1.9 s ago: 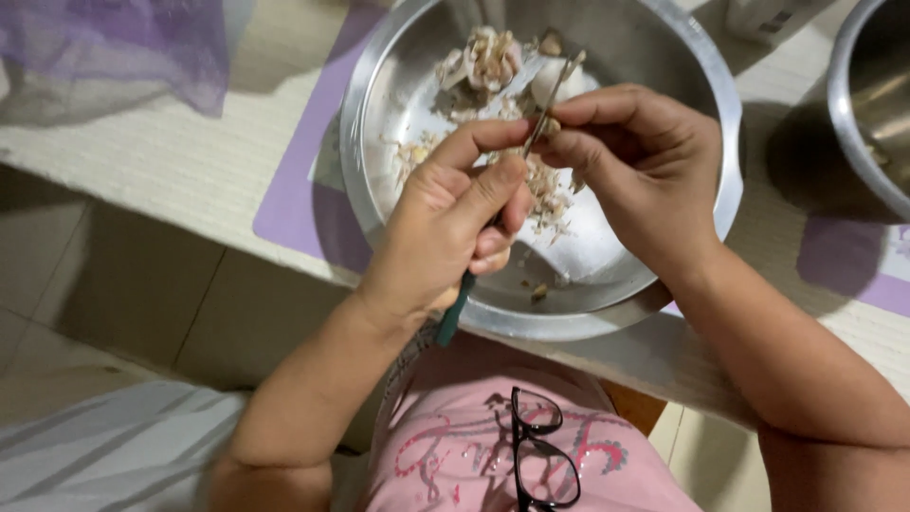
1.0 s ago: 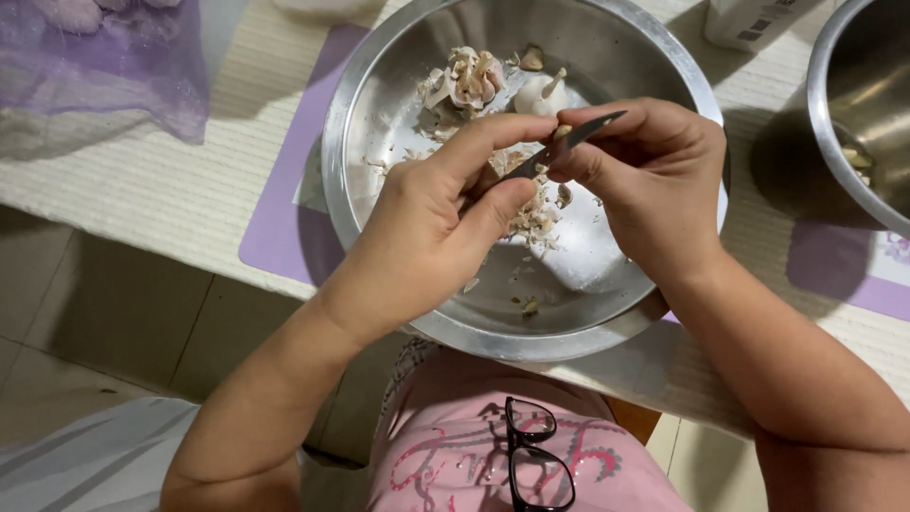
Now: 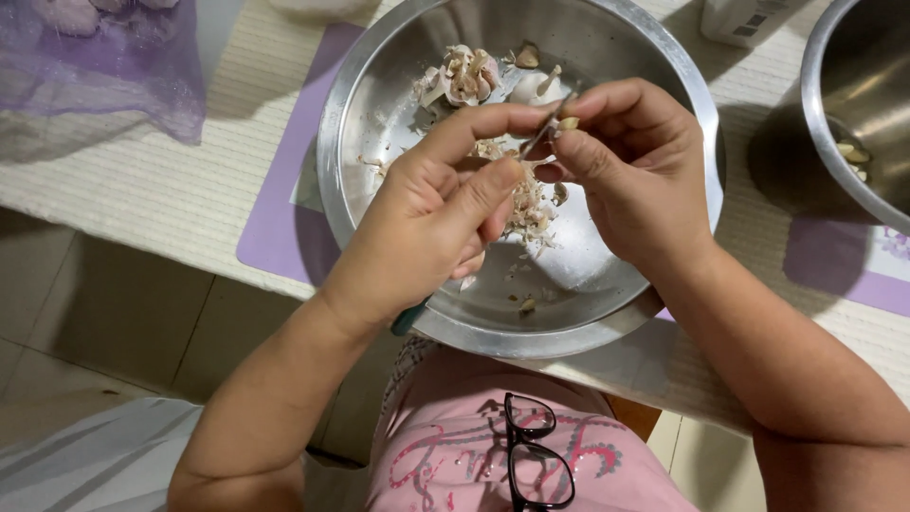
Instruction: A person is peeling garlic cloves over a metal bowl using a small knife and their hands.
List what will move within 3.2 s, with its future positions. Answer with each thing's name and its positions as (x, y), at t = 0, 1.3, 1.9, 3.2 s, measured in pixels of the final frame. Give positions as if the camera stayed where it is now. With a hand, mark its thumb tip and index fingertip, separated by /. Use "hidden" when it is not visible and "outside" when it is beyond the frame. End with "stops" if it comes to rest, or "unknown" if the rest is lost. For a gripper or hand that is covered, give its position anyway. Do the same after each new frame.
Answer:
pile of garlic skins: (526, 208) (526, 208) (526, 208) (494, 192)
left hand: (521, 170)/(544, 118) (532, 167)/(561, 109) (535, 167)/(564, 114) (411, 139)/(417, 80)
right hand: (565, 142)/(575, 119) (586, 126)/(588, 104) (581, 123)/(551, 95) (530, 156)/(506, 138)

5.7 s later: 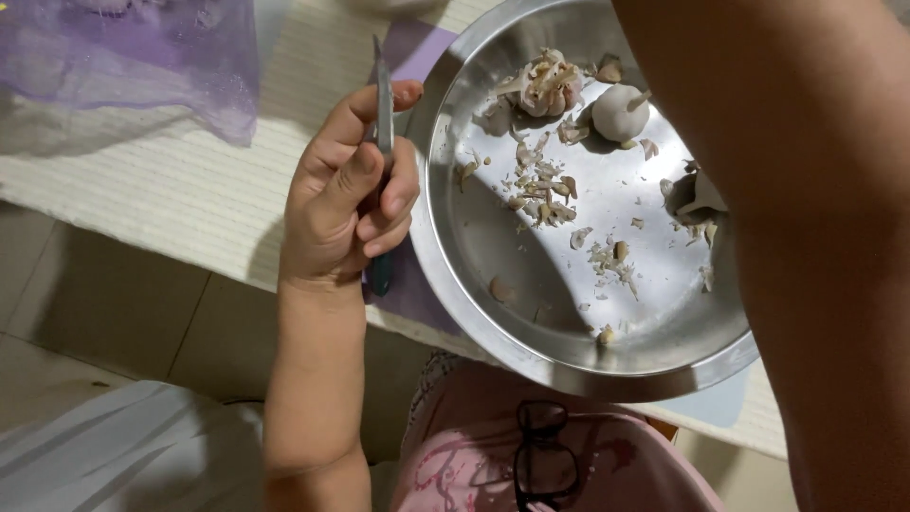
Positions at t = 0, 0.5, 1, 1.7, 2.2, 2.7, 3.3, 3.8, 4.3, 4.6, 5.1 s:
whole white garlic bulb: (620, 112) (620, 112) (624, 136) (607, 238) stops
left hand: (373, 153)/(411, 92) (390, 149)/(418, 89) (378, 131)/(407, 77) (374, 138)/(400, 80) (381, 144)/(406, 98) (390, 144)/(417, 97) (388, 142)/(409, 87) (388, 143)/(410, 89) (388, 143)/(409, 90) (386, 145)/(411, 94) (394, 144)/(417, 92)

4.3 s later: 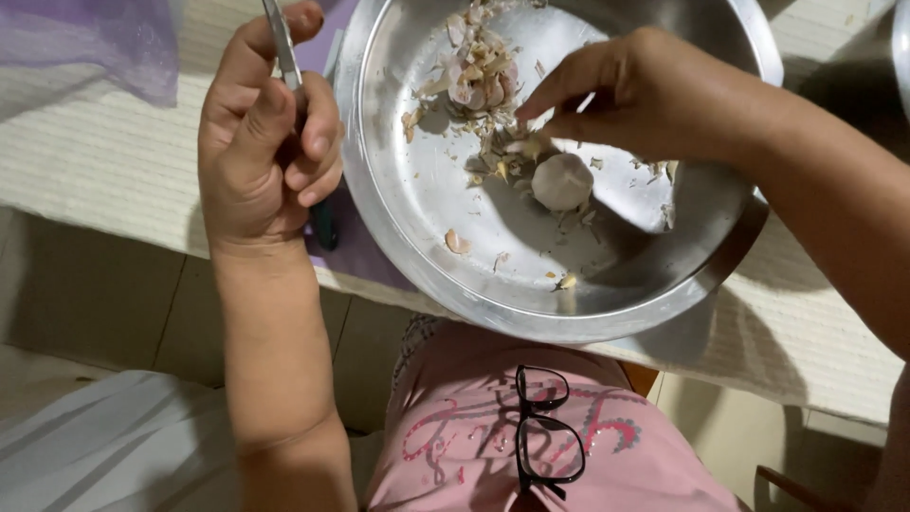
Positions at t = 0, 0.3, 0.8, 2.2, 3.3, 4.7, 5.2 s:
small knife with green handle: (291, 78) (291, 80) (296, 71) (636, 85) (627, 93) (633, 80) (628, 87)
small garlic clove: (533, 145) (531, 147) (522, 123) (657, 46) (641, 71) (658, 47) (654, 45)
left hand: (280, 86)/(309, 27) (277, 89)/(310, 31) (288, 88)/(318, 28) (637, 114)/(672, 31) (631, 117)/(657, 51) (625, 103)/(652, 39) (618, 109)/(649, 47)
right hand: (556, 130)/(519, 118) (542, 154)/(534, 137) (539, 128)/(531, 113) (665, 47)/(664, 23) (648, 62)/(667, 48) (652, 53)/(671, 40) (663, 51)/(655, 28)

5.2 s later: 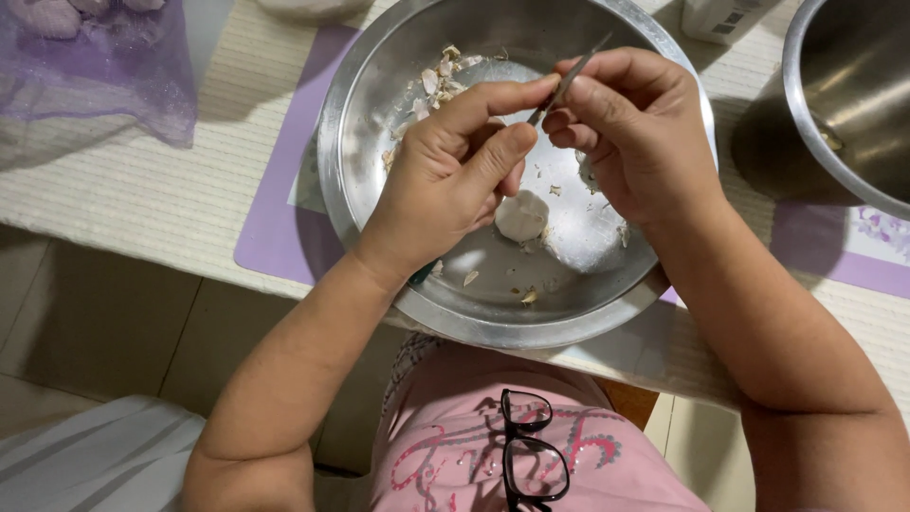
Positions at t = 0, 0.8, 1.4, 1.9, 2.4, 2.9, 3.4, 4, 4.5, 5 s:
small knife with green handle: (537, 117) (540, 121) (538, 120) (538, 118) (540, 122) (511, 97) (533, 125) (529, 124) stops
left hand: (530, 133)/(552, 86) (544, 139)/(553, 73) (538, 138)/(556, 76) (543, 136)/(559, 75) (540, 139)/(556, 82) (512, 116)/(525, 56) (538, 147)/(549, 76) (538, 145)/(547, 84) (523, 137)/(546, 85) (527, 138)/(550, 87)

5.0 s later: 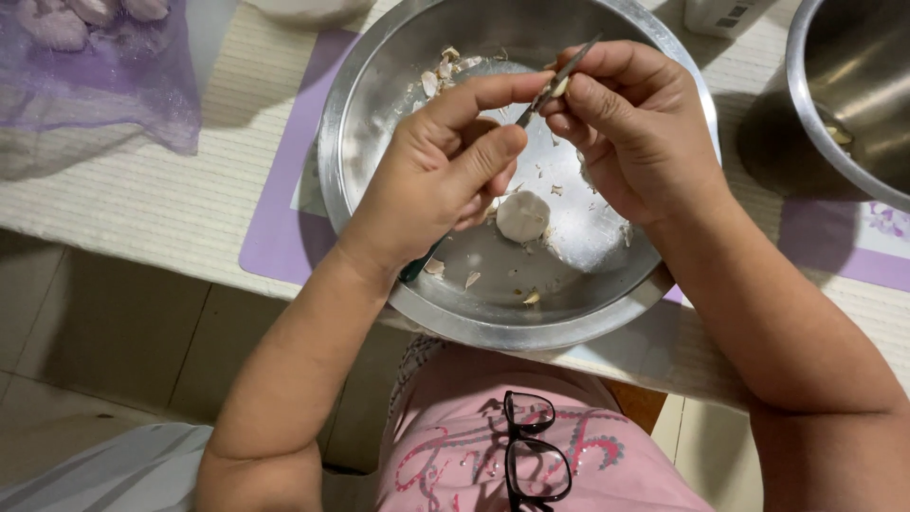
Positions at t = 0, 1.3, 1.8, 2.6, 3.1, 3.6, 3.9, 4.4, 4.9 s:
small knife with green handle: (526, 117) (528, 125) (529, 124) (522, 117) (506, 100) (534, 94) (510, 58) (494, 55) (476, 89)
small garlic clove: (559, 87) (562, 86) (567, 89) (563, 84) (643, 12) hidden hidden hidden hidden
whole white garlic bulb: hidden (593, 168) (593, 168) (593, 168) (593, 168) (593, 168) (630, 154) (606, 96) (584, 86)
left hand: (524, 137)/(546, 85) (528, 138)/(550, 84) (525, 137)/(553, 83) (519, 131)/(543, 75) (504, 119)/(521, 55) (534, 112)/(546, 78) (520, 79)/(477, 97) (504, 106)/(481, 72) (442, 125)/(458, 83)
right hand: (574, 88)/(570, 63) (571, 89)/(583, 35) (572, 95)/(583, 21) (566, 95)/(584, 16) (669, 24)/(701, 17) (776, 106)/(776, 87) (642, 174)/(605, 129) (614, 112)/(590, 68) (596, 99)/(588, 64)

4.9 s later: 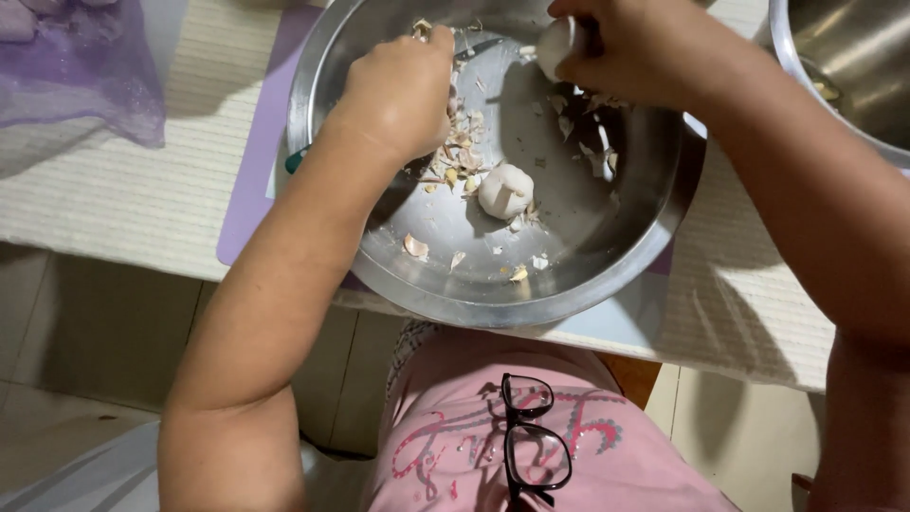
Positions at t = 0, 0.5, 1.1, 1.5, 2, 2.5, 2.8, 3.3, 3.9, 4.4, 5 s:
small knife with green handle: (452, 60) (466, 84) (501, 4) (482, 12) (494, 34) (500, 44) (501, 39) (498, 45) (496, 40) stops
small garlic clove: hidden (565, 103) (559, 26) outside (520, 13) (526, 16) (527, 14) (523, 13) (516, 15) stops
whole white garlic bulb: (560, 47) (547, 126) stops
opened garlic head with pinkish cloves: hidden (473, 109) (496, 125) stops
left hand: (419, 100)/(432, 55) (477, 125)/(464, 74) (526, 15)/outside (476, 33)/outside (492, 50)/outside (498, 61)/(520, 5) (496, 59)/(519, 4) (492, 62)/(517, 6) (491, 56)/(513, 16) (494, 61)/(513, 18) (493, 50)/(505, 25)
right hand: (577, 63)/(566, 27) (575, 100)/(569, 96) (572, 35)/outside (528, 18)/outside (520, 26)/(544, 0) (518, 23)/(548, 9) (515, 21)/(546, 12) (520, 10)/(541, 14) (516, 12)/(532, 22) (517, 10)/(534, 25) (514, 14)/(525, 24)

